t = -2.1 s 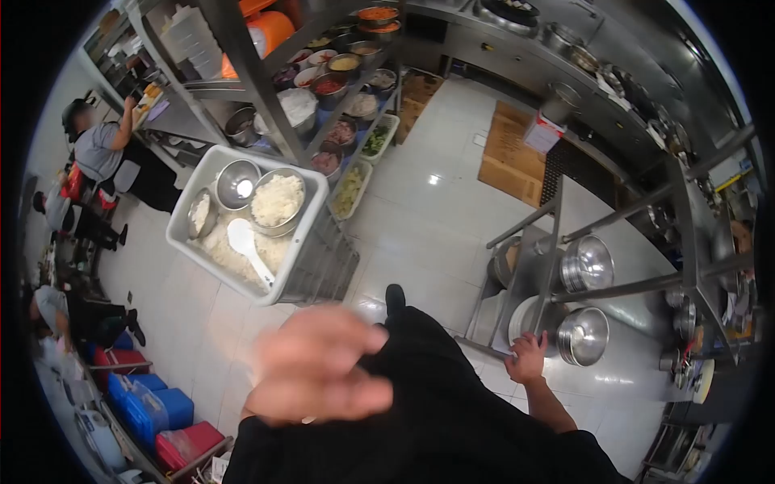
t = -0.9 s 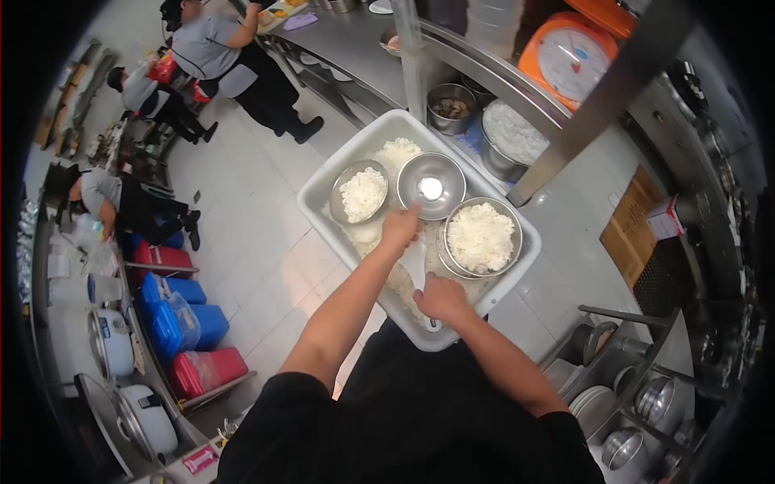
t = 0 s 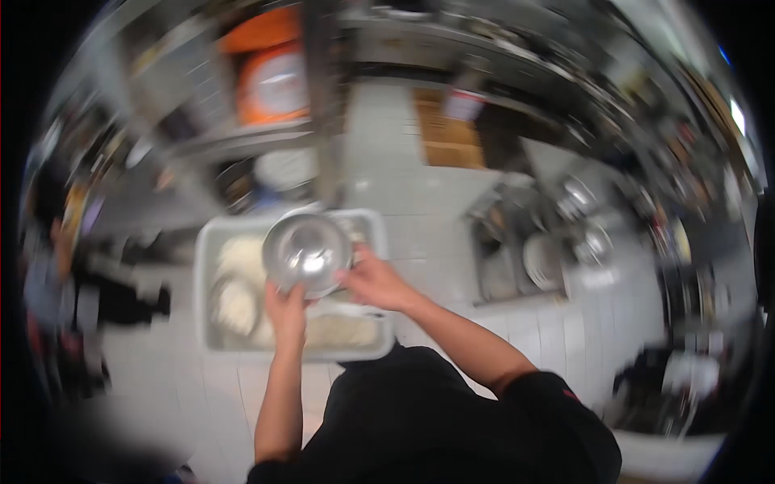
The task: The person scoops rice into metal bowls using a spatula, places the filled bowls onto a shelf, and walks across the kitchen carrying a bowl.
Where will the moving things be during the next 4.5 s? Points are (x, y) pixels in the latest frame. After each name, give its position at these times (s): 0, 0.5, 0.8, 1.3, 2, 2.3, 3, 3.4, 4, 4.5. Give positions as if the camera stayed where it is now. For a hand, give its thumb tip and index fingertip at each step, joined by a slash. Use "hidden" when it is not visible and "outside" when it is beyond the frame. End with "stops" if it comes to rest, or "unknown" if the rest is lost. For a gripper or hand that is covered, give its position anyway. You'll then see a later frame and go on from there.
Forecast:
white plastic rice spatula: (345, 310) (345, 310) (345, 310) (345, 310) (345, 310) (314, 307) (231, 250) (269, 258) (352, 299) (335, 321)
steel bowl: (308, 255) (605, 257) (582, 199) (575, 199) (581, 198) stops
steel bowl with rice: (235, 305) (235, 305) (235, 305) (235, 305) (236, 305) (205, 315) (210, 350) (223, 350) (239, 302) (243, 307)
left hand: (303, 280)/(286, 262) (374, 308)/(367, 314) (413, 304)/(408, 308) (304, 325)/(300, 323) (237, 318)/(235, 314) (212, 344)/(214, 335) (217, 379)/(206, 365) (231, 380)/(215, 364) (228, 328)/(218, 311) (233, 329)/(217, 307)
right hand: (341, 269)/(346, 255) (599, 268)/(597, 263) (576, 210)/(575, 205) (571, 183)/(574, 187) (547, 185)/(550, 176) (342, 317)/(350, 304) (250, 261)/(256, 249) (286, 251)/(289, 245) (371, 300)/(378, 296) (343, 328)/(361, 326)

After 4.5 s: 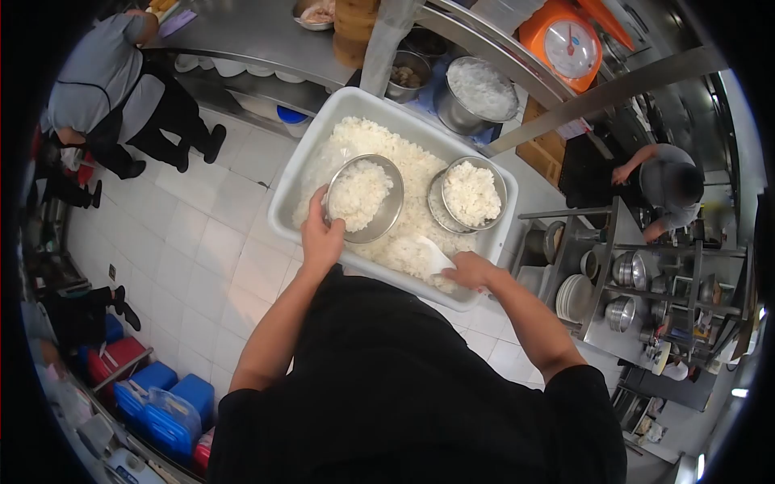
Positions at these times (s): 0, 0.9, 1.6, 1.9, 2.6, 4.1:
white plastic rice spatula: (438, 259) (435, 202) (489, 236) (453, 259) (467, 252) (428, 252)
steel bowl with rice: (363, 198) (388, 210) (456, 161) (625, 19) (614, 4) (354, 181)
left hand: (336, 217)/(326, 184) (365, 223)/(350, 193) (413, 182)/(419, 139) (617, 8)/outside outside (325, 205)/(323, 184)
right hand: (444, 270)/(458, 275) (458, 243)/(457, 236) (512, 285)/(506, 251) (477, 304)/(466, 281) (496, 293)/(492, 273) (467, 265)/(454, 262)

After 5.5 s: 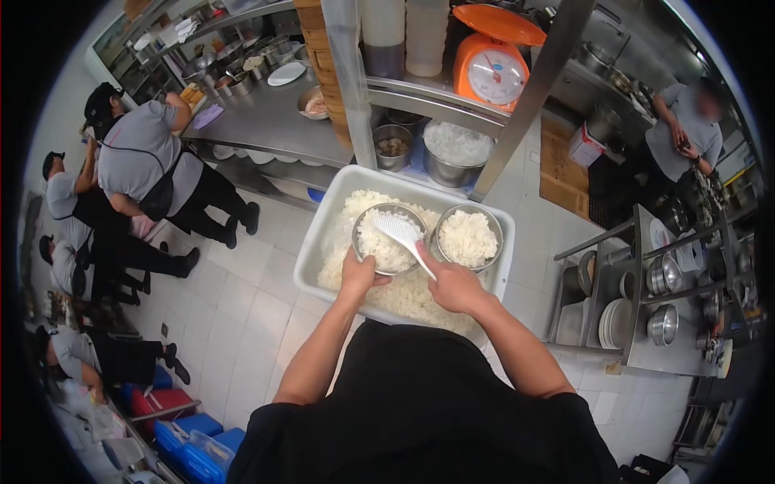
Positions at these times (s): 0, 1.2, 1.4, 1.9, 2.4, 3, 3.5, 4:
white plastic rice spatula: (406, 238) (457, 317) (457, 317) (457, 317) (457, 317) (468, 303) (478, 290) hidden
steel bowl: (667, 273) (667, 273) (667, 273) (664, 274) (671, 273) (452, 277) (333, 242) (343, 245)
steel bowl with rice: (389, 238) (401, 228) stops
left hand: (372, 254)/(368, 238) (486, 172)/(489, 167) (438, 252)/(438, 237) (369, 300)/(363, 272) (401, 290)/(396, 269) (431, 291)/(423, 264) (319, 267)/(299, 239) (327, 267)/(315, 237)
right hand: (436, 279)/(421, 240) (499, 313)/(500, 291) (600, 282)/(602, 272) (662, 278)/(668, 277) (678, 265)/(679, 268) (480, 317)/(484, 301) (486, 310)/(487, 297) (473, 290)/(479, 291)

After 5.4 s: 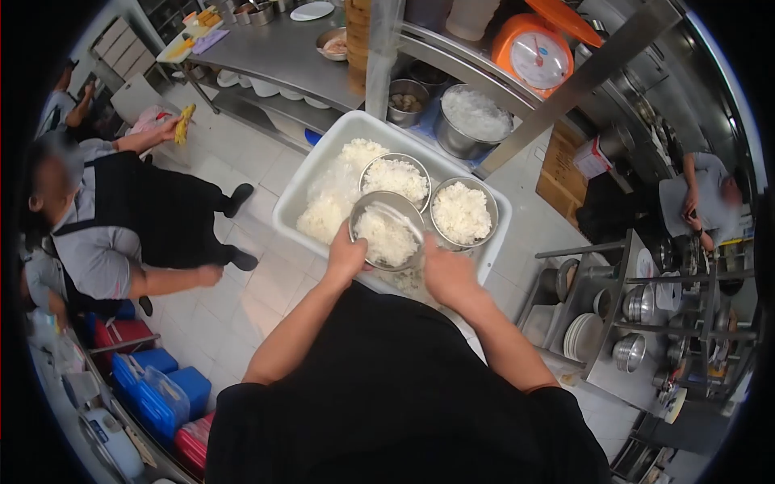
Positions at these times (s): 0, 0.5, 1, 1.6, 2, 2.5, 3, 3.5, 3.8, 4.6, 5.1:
white plastic rice spatula: (414, 235) (460, 260) (436, 260) (435, 257) (434, 254) (447, 232) (420, 260) (414, 270) (426, 266) (403, 224) (452, 263)
steel bowl: (386, 230) (332, 206) (326, 206) (330, 205) (363, 229) (379, 238) (323, 212) (324, 212) (326, 218) (398, 228) (468, 82)
left hand: (365, 238)/(360, 214) (313, 227)/(305, 200) (312, 228)/(303, 201) (309, 228)/(303, 205) (337, 242)/(329, 214) (352, 253)/(354, 230) (302, 236)/(301, 216) (303, 232)/(302, 210) (304, 238)/(300, 212) (371, 244)/(372, 216) (418, 92)/(424, 63)
right hand: (433, 264)/(431, 242) (456, 270)/(455, 259) (454, 274)/(456, 277) (421, 276)/(429, 281) (447, 263)/(454, 260) (470, 275)/(465, 238) (436, 275)/(433, 255) (426, 275)/(420, 263) (443, 275)/(434, 262) (441, 285)/(424, 242) (464, 303)/(472, 270)

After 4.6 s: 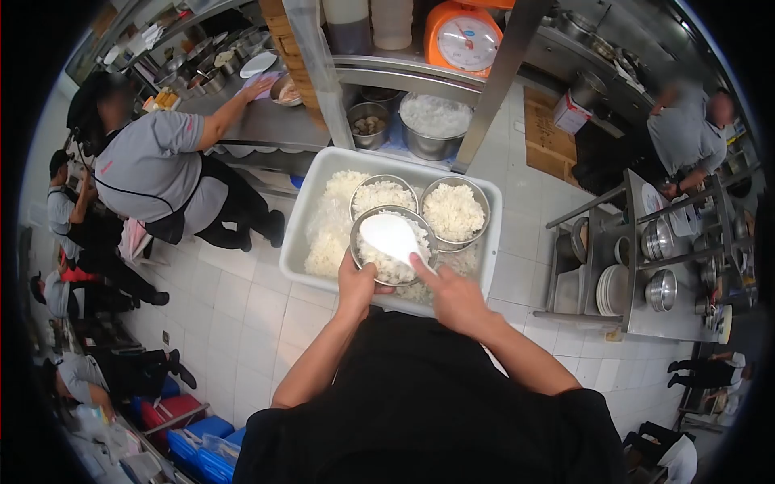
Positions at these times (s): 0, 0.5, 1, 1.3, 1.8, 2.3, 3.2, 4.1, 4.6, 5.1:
white plastic rice spatula: (397, 241) (454, 262) (441, 264) (442, 262) (440, 263) (441, 263) (440, 266) (434, 274) stops
steel bowl: (392, 246) (392, 99) outside outside outside outside (388, 183) stops
left hand: (372, 268)/(367, 242) (349, 128)/(350, 97) outside outside outside outside (375, 196)/(362, 188) (343, 242)/(342, 242) (332, 219)/(324, 211) (338, 175)/(335, 170)
right hand: (446, 287)/(418, 252) (475, 296)/(473, 263) (467, 312)/(462, 280) (467, 312)/(463, 279) (465, 312)/(460, 280) (465, 311)/(459, 279) (464, 308)/(456, 279) (461, 291)/(451, 278) (522, 264)/(515, 255) (654, 236)/(662, 233)

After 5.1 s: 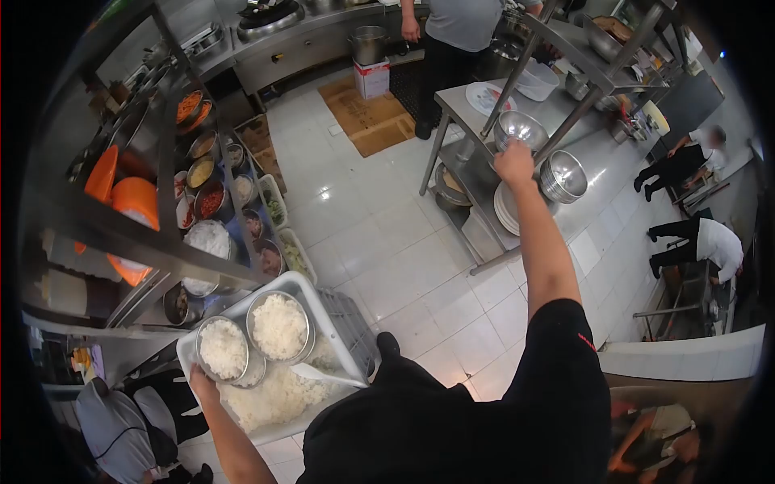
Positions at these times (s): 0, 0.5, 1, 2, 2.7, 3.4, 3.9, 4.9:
white plastic rice spatula: (320, 375) (320, 375) (320, 375) (305, 366) (296, 387) (267, 381) (328, 377) (270, 385)
steel bowl: (519, 133) (517, 129) (520, 107) (217, 428) (216, 431) (233, 428) (222, 428) (235, 430)
left hand: (198, 359)/(196, 352) (219, 420)/(213, 418) (226, 420)/(218, 416) (232, 443)/(220, 436) (230, 445)/(216, 439) (237, 440)/(224, 432) (234, 444)/(224, 434) (241, 443)/(229, 432)
right hand: (498, 151)/(506, 137) (519, 133)/(520, 129) (530, 117)/(525, 119) (318, 380)/(315, 370) (297, 400)/(294, 389) (273, 404)/(270, 389) (329, 385)/(332, 378) (275, 405)/(276, 397)

